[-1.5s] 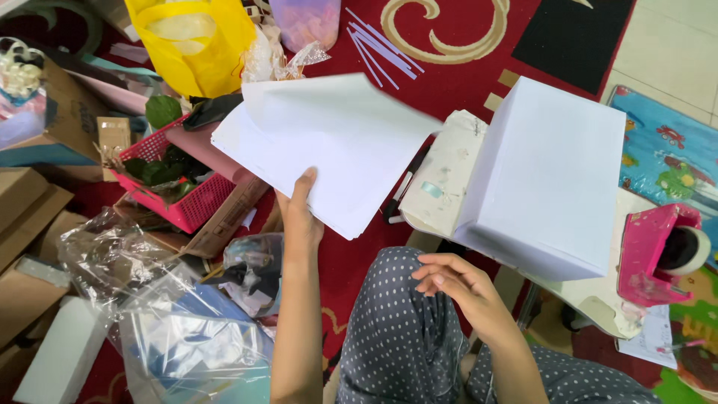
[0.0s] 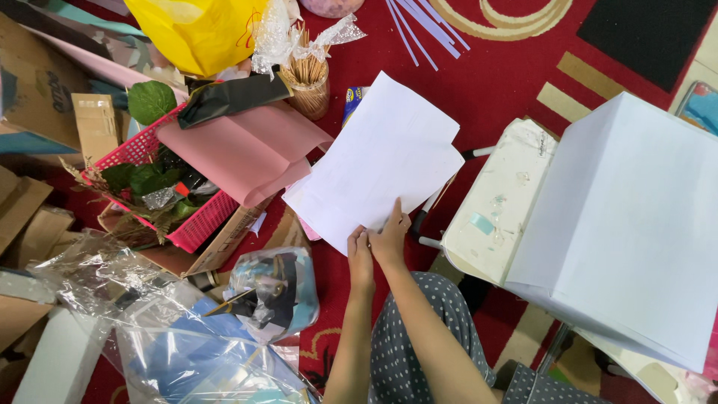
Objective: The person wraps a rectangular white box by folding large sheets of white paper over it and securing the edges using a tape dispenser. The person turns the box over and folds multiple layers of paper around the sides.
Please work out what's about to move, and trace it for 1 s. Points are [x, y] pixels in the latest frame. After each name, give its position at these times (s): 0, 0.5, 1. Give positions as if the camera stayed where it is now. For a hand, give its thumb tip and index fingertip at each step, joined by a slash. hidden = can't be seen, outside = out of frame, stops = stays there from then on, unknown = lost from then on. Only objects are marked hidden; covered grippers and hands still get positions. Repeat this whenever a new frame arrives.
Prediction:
left hand: [362, 233]/[362, 227] [371, 217]/[372, 218] [363, 221]/[364, 225]
right hand: [370, 235]/[400, 200] [390, 211]/[398, 212] [392, 215]/[398, 215]

